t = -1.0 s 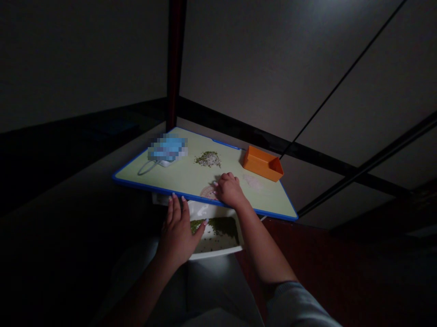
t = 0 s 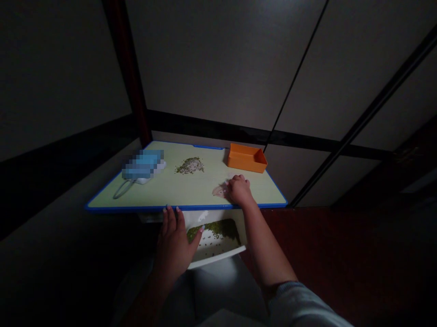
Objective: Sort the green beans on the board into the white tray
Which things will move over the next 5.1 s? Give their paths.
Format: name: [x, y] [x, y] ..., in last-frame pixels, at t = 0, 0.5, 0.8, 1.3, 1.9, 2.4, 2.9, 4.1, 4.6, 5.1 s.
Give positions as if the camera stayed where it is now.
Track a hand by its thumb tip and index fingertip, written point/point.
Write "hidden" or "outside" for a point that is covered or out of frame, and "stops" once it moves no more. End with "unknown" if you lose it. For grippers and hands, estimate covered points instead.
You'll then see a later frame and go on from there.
translucent pink plastic scraper: [221, 190] [220, 193] [224, 193] [219, 195] [215, 197] [204, 197] [230, 184] [214, 177] [202, 154] [192, 158]
right hand: [226, 185]/[228, 187] [226, 186]/[226, 189] [228, 186]/[229, 190] [224, 187]/[225, 189] [219, 189]/[221, 192] [211, 189]/[213, 191] [236, 180]/[238, 182] [218, 172]/[220, 173] [205, 152]/[208, 153] [195, 156]/[197, 155]

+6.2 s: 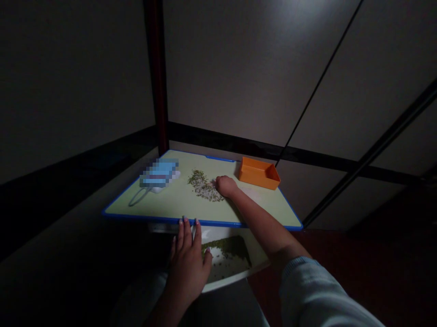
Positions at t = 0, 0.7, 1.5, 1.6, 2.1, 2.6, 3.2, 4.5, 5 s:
translucent pink plastic scraper: [214, 185] [211, 193] [215, 187] [216, 188] [231, 189] [229, 185] [222, 169] [222, 196] [243, 190]
pile of mixed green beans and rice: [206, 187] [205, 195] stops
right hand: [215, 183]/[218, 183] [213, 191]/[216, 191] [220, 182]/[220, 185] [221, 182]/[221, 185] [239, 182]/[239, 186] [233, 180]/[236, 181] [225, 165]/[225, 166] [227, 191]/[229, 192] [246, 187]/[250, 188]

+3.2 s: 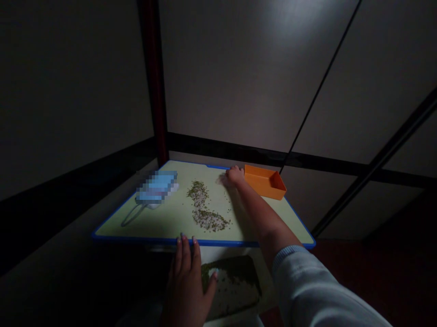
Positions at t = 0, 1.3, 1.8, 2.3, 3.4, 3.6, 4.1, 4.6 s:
translucent pink plastic scraper: [224, 179] [224, 208] [247, 201] [244, 205] [248, 225] [249, 220] [245, 216] [232, 211]
right hand: [226, 174]/[227, 176] [229, 203]/[231, 204] [250, 198]/[254, 198] [253, 198]/[251, 202] [255, 215]/[253, 221] [257, 213]/[256, 218] [254, 209]/[254, 213] [242, 207]/[241, 207]

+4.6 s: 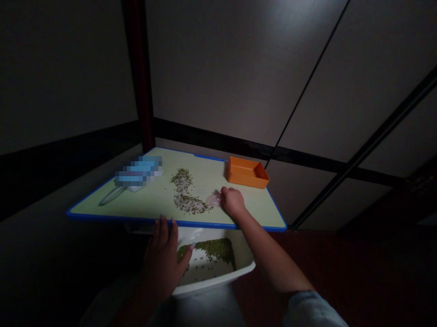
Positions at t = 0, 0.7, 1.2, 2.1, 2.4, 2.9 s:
translucent pink plastic scraper: [214, 199] [229, 208] [231, 202] [226, 209] [225, 209] [222, 212]
right hand: [223, 195]/[223, 195] [235, 200]/[235, 205] [239, 199]/[240, 200] [232, 201]/[232, 205] stops

